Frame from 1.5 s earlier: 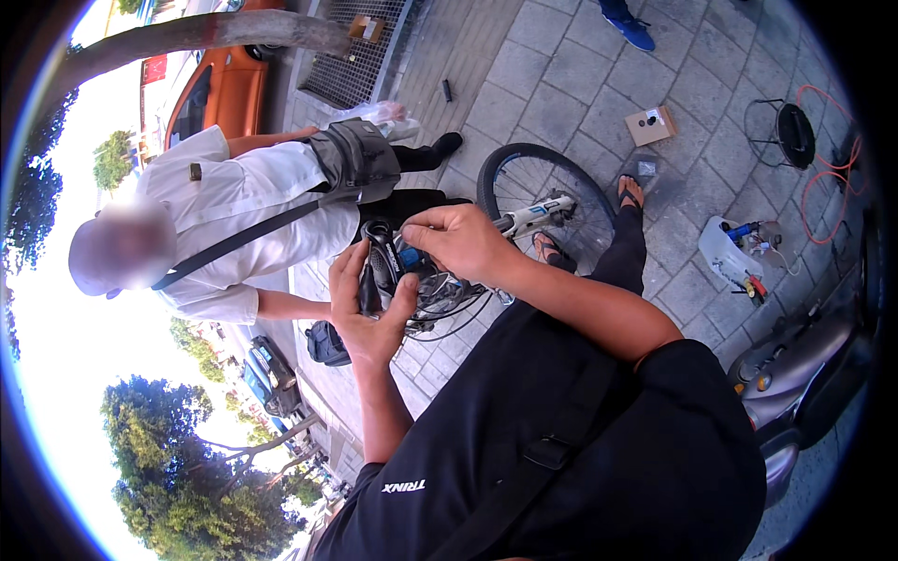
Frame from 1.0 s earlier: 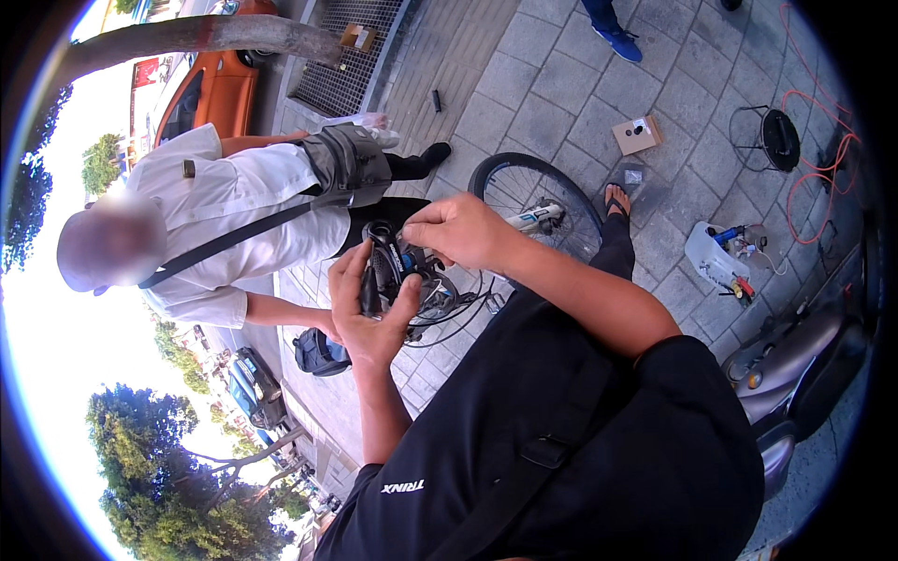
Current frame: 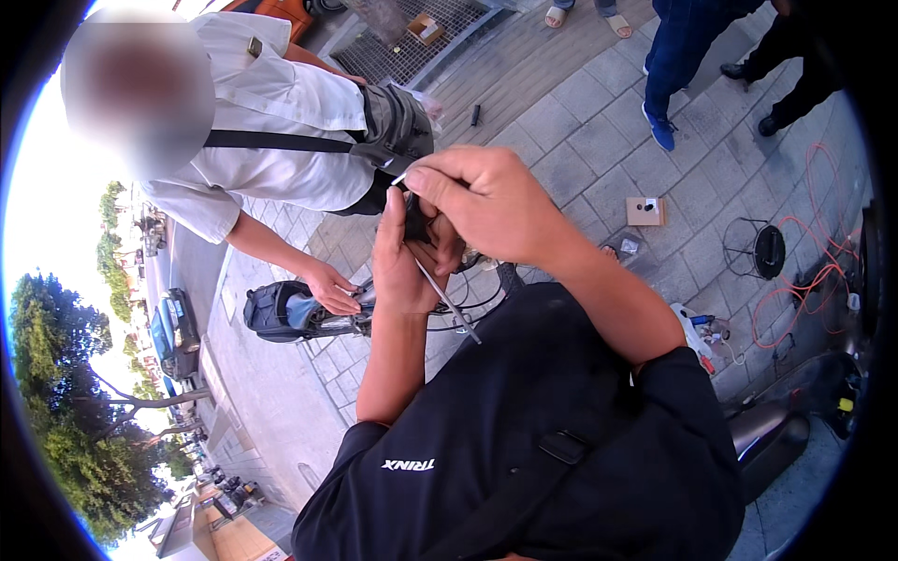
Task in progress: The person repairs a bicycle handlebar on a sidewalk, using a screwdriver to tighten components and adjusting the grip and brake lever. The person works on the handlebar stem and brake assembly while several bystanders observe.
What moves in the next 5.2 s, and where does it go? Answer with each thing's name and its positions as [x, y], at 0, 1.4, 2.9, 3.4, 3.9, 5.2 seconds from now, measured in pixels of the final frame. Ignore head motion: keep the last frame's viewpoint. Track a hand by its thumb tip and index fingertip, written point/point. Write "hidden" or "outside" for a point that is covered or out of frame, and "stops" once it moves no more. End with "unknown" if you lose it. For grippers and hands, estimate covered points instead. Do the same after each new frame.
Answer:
black-handled screwdriver: [414, 224] [391, 190] [428, 163] [431, 167] [430, 182] [476, 157]
long silver hex key: [448, 300] [584, 171] [509, 185] [508, 185] [533, 181] [561, 173]
short silver hex key: [401, 178] hidden [424, 140] [426, 146] hidden hidden
left hand: [386, 192]/[426, 203] [373, 171]/[407, 190] [457, 145]/[452, 162] [458, 149]/[452, 163] [461, 161]/[451, 175] [489, 147]/[470, 158]
right hand: [421, 177]/[420, 187] [574, 174]/[561, 181] [539, 154]/[529, 165] [538, 157]/[529, 168] [531, 170]/[526, 184] [561, 152]/[557, 165]

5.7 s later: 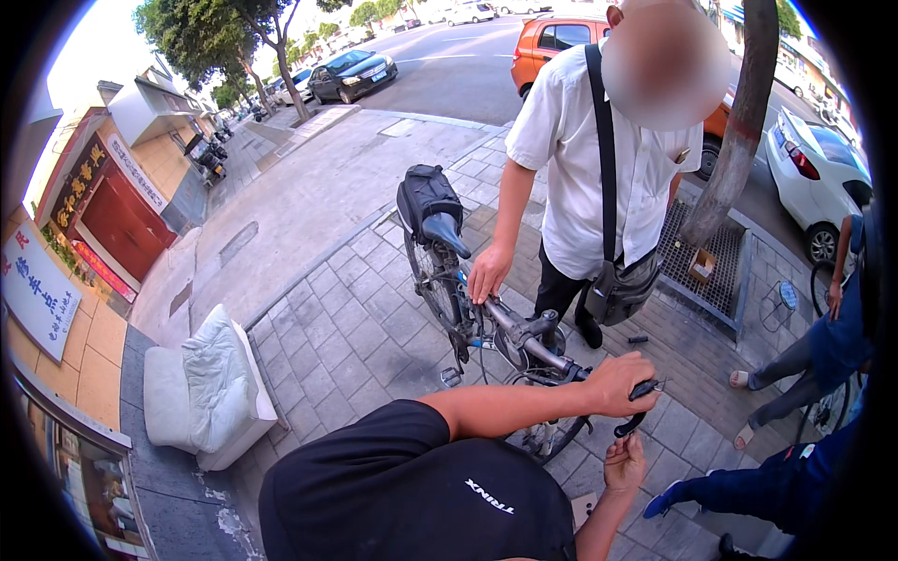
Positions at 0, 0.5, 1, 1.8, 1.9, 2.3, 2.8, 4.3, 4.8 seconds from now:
silver and blue bicycle: [502, 337] [502, 337] [502, 337] [529, 370] [532, 372] [535, 388] [537, 386] [507, 332] [508, 327]
black-handled screwdriver: [644, 388] [645, 387] [648, 388] [559, 312] [559, 310] [567, 328] [568, 326] [563, 302] [564, 300]
long silver hex key: [623, 440] [625, 434] [652, 445] hidden hidden hidden hidden hidden hidden
left hand: [653, 394]/[641, 384] [654, 396]/[644, 384] [657, 394]/[646, 384] [570, 319]/[556, 331] [572, 318]/[558, 330] [577, 333]/[560, 336] [577, 332]/[559, 334] [574, 314]/[557, 318] [575, 310]/[555, 315]
right hand: [637, 437]/[635, 428] [619, 431]/[621, 420] [642, 446]/[648, 440] [697, 379]/[679, 385] [696, 374]/[678, 381] [750, 394]/[727, 391] [729, 356]/[704, 362] [698, 342]/[677, 344] [660, 338]/[640, 344]

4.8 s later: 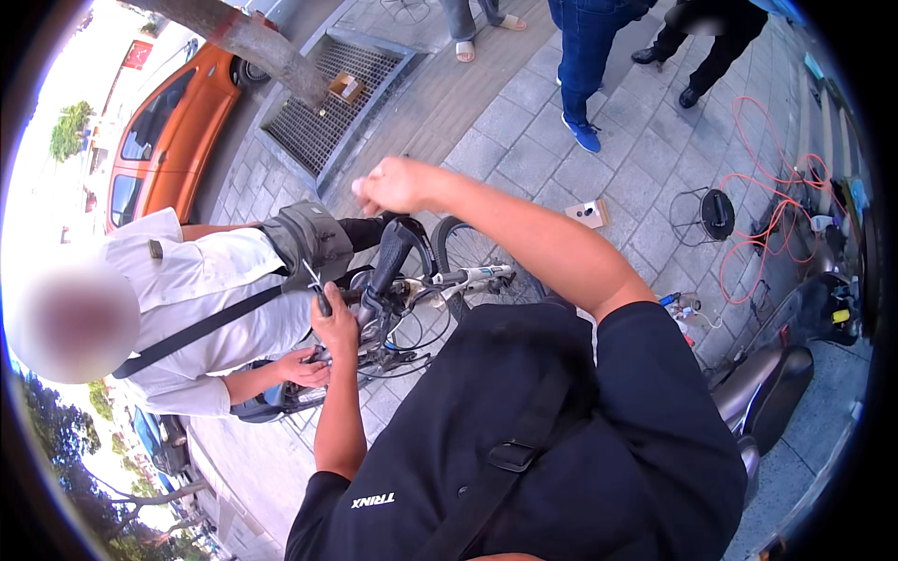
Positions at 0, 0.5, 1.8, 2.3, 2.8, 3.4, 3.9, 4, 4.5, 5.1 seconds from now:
silver and blue bicycle: [373, 323] [376, 332] [375, 324] [349, 340] [340, 332] [329, 331] [341, 335] [339, 334] [359, 324] [353, 328]
black-handled screwdriver: [320, 293] [324, 294] [340, 284] [350, 282] [349, 261] [342, 246] [332, 247] [336, 246] [367, 243] [359, 255]
short silver hex key: hidden hidden [330, 275] [335, 263] [341, 251] hidden hidden hidden hidden hidden
left hand: [330, 282]/[338, 300] [335, 285]/[339, 305] [346, 278]/[352, 295] [351, 279]/[357, 291] [352, 256]/[365, 272] [343, 242]/[355, 256] [338, 241]/[348, 257] [339, 238]/[349, 252] [370, 242]/[382, 254] [358, 249]/[377, 263]
right hand: [353, 188]/[362, 210] [348, 201]/[352, 214] [422, 253]/[406, 228] [431, 252]/[433, 240] [427, 212]/[417, 198] [370, 171]/[345, 164] [370, 175]/[386, 183] [364, 155]/[377, 163] [369, 128]/[373, 133] [345, 153]/[355, 154]

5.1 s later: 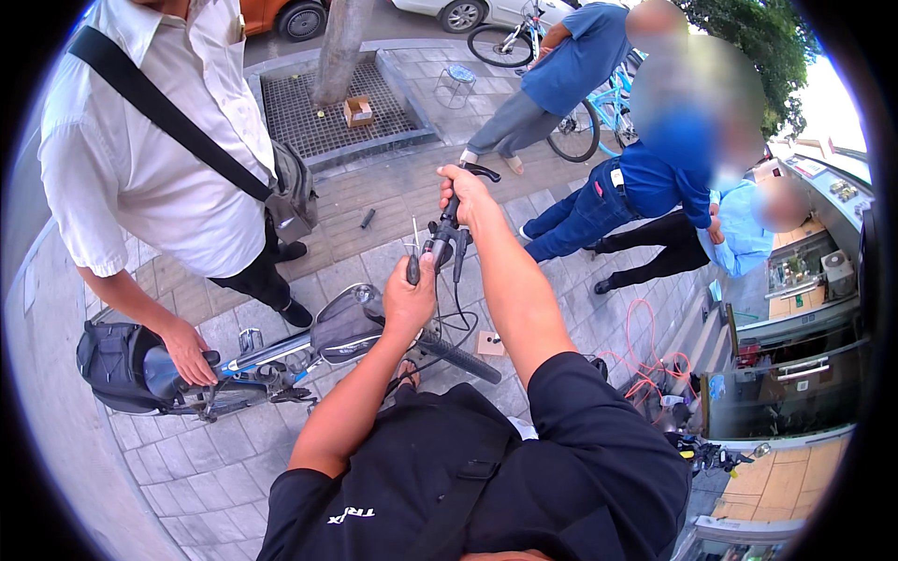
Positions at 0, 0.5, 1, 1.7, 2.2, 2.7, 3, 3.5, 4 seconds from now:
black-handled screwdriver: [414, 261] [417, 269] [426, 271] [402, 274] [407, 272] [406, 272] [400, 266] [284, 396] [329, 446]
long silver hex key: hidden hidden hidden hidden hidden hidden hidden [261, 364] [300, 418]
short silver hex key: hidden hidden hidden [394, 258] [399, 258] [399, 257] [393, 253] [348, 345] [311, 433]
left hand: [429, 255]/[421, 279] [433, 263]/[421, 289] [439, 269]/[428, 287] [415, 269]/[413, 289] [422, 267]/[411, 290] [420, 266]/[411, 286] [416, 261]/[407, 278] [295, 385]/[304, 392] [331, 431]/[340, 443]
right hand: [439, 169]/[446, 177] [444, 180]/[447, 185] [444, 179]/[451, 190] [484, 172]/[473, 180] [477, 178]/[469, 178] [474, 176]/[470, 177] [466, 177]/[466, 182] [439, 158]/[442, 173] [417, 156]/[430, 160]

